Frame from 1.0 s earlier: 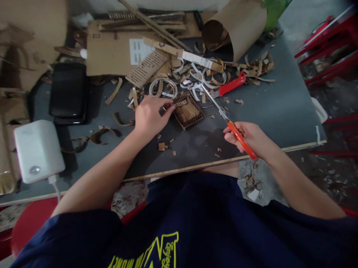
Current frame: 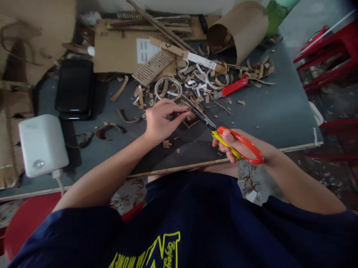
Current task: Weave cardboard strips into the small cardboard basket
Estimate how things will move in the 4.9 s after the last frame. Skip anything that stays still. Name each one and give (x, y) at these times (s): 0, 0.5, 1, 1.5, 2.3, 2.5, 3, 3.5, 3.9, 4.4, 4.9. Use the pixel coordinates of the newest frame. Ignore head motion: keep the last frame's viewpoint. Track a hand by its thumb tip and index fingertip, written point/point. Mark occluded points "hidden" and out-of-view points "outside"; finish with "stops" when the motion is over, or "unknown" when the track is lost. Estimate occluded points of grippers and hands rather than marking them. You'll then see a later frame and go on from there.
scissors with red and yellow handles: (214, 128) (208, 126) (238, 114) (231, 108) (243, 111) stops
left hand: (189, 112)/(186, 111) (184, 109)/(183, 109) (177, 105)/(176, 91) (182, 117)/(186, 97) (184, 119)/(185, 94) (184, 120)/(186, 96) (185, 118)/(183, 106) (184, 118)/(183, 104) (184, 119)/(183, 104) (185, 119)/(183, 103) (185, 120)/(186, 107)
right hand: (220, 131)/(216, 146) (205, 132)/(217, 144) (234, 127)/(247, 128) (239, 103)/(235, 100) (190, 106)/(187, 103) (188, 105)/(186, 107) (187, 105)/(186, 103) (192, 107)/(188, 106) (192, 102)/(187, 106) (192, 100)/(187, 106) (189, 101)/(186, 99)

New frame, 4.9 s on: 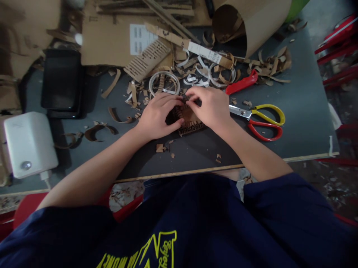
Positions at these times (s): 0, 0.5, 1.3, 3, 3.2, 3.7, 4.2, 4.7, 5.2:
small cardboard basket: (189, 117) (190, 116) (190, 117) (185, 109) (185, 109) (183, 109) (187, 109) stops
ribbed cardboard strip: (161, 83) (161, 83) (161, 83) (161, 83) (161, 83) (161, 83) (161, 83) (161, 83) (172, 86)
left hand: (182, 121)/(184, 107) (181, 119)/(186, 106) (184, 120)/(185, 107) (89, 66)/(116, 80) (96, 49)/(108, 70) (139, 82)/(120, 60) (61, 38)/(72, 43) (163, 97)/(159, 92) (162, 101)/(163, 99)
right hand: (188, 100)/(185, 97) (197, 96)/(187, 105) (197, 98)/(189, 106) (183, 119)/(172, 90) (183, 113)/(173, 90) (187, 102)/(179, 94) (213, 77)/(207, 68) (213, 78)/(207, 70) (200, 90)/(188, 75)

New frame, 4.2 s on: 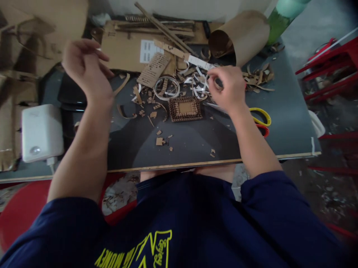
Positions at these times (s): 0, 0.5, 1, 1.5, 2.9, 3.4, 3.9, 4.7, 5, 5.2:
ribbed cardboard strip: (164, 86) (164, 86) (174, 89) (182, 97) (187, 103) stops
left hand: (89, 47)/(96, 50) (165, 98)/(162, 95) (164, 100)/(165, 99) (167, 104)/(169, 104) (172, 108)/(180, 105) (172, 109)/(180, 106) (172, 109)/(180, 105) (172, 109)/(180, 103) (171, 109)/(182, 102) (172, 108)/(182, 106)
right hand: (208, 82)/(204, 75) (208, 83)/(204, 77) (197, 92)/(188, 80) (189, 102)/(183, 94) (192, 103)/(188, 103) (193, 101)/(190, 100) (193, 99)/(190, 97) (194, 102)/(190, 96) (196, 100)/(191, 98) (196, 99)/(191, 97)

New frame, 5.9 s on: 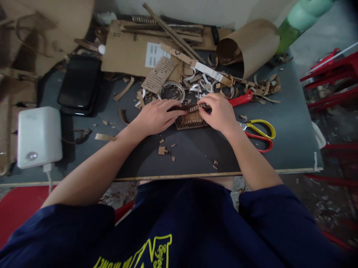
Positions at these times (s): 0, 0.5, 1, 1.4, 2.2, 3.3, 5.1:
ribbed cardboard strip: (192, 109) (194, 108) (193, 109) (192, 108) (188, 115) (181, 105) (169, 86)
left hand: (176, 116)/(185, 113) (176, 116)/(185, 113) (176, 116)/(184, 113) (176, 117)/(182, 109) (187, 119)/(187, 124) (181, 107)/(181, 112) (173, 95)/(172, 102)
right hand: (201, 107)/(196, 105) (205, 108)/(198, 101) (203, 107)/(198, 105) (203, 107)/(196, 103) (196, 121)/(187, 108) unknown

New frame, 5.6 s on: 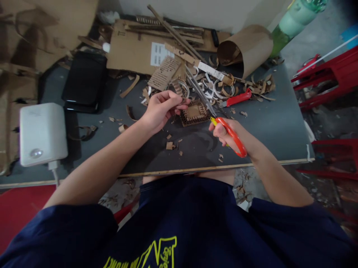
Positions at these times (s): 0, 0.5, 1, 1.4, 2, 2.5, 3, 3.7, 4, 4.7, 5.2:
scissors with red and yellow handles: (214, 117) (215, 121) (208, 122) (204, 122) (207, 123) (208, 124) (208, 125) (211, 126) (212, 127) (215, 128) (213, 127)
ribbed cardboard strip: (178, 89) (182, 82) (175, 85) (173, 86) (174, 89) (178, 92) (178, 96) (183, 102) (185, 104) stops
left hand: (184, 96)/(178, 101) (185, 96)/(179, 97) (182, 94)/(178, 98) (181, 93)/(178, 99) (184, 97)/(176, 102) (191, 103)/(181, 107) (186, 99)/(179, 107) (188, 102)/(181, 109) (190, 105)/(183, 111) (189, 101)/(183, 108) (186, 102)/(185, 108)
right hand: (211, 125)/(216, 136) (211, 129)/(216, 138) (200, 135)/(212, 138) (196, 136)/(208, 136) (200, 139)/(207, 137) (202, 140)/(210, 138) (203, 136)/(217, 142) (206, 135)/(223, 143) (206, 137)/(224, 146) (208, 141)/(224, 146) (206, 136)/(228, 144)

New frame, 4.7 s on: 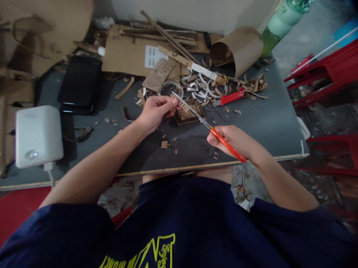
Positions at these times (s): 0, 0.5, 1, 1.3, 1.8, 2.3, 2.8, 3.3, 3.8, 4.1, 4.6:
scissors with red and yellow handles: (208, 126) (205, 124) (195, 110) (190, 104) (196, 100) (240, 120) (243, 118) stops
ribbed cardboard strip: (181, 103) (180, 103) (170, 92) (167, 88) (163, 87) (172, 92) (187, 104) stops
left hand: (182, 100)/(177, 107) (180, 101)/(178, 107) (169, 87)/(167, 96) (167, 86)/(164, 93) (165, 86)/(161, 94) (173, 93)/(168, 92) (179, 108)/(182, 102) (179, 113)/(180, 96) (181, 116)/(184, 109) stops
right hand: (201, 138)/(218, 143) (198, 133)/(221, 141) (186, 119)/(210, 131) (183, 112)/(206, 123) (190, 107)/(209, 121) (238, 129)/(246, 123) (216, 108)/(216, 96) (192, 103)/(189, 101) (193, 106)/(189, 103) stops

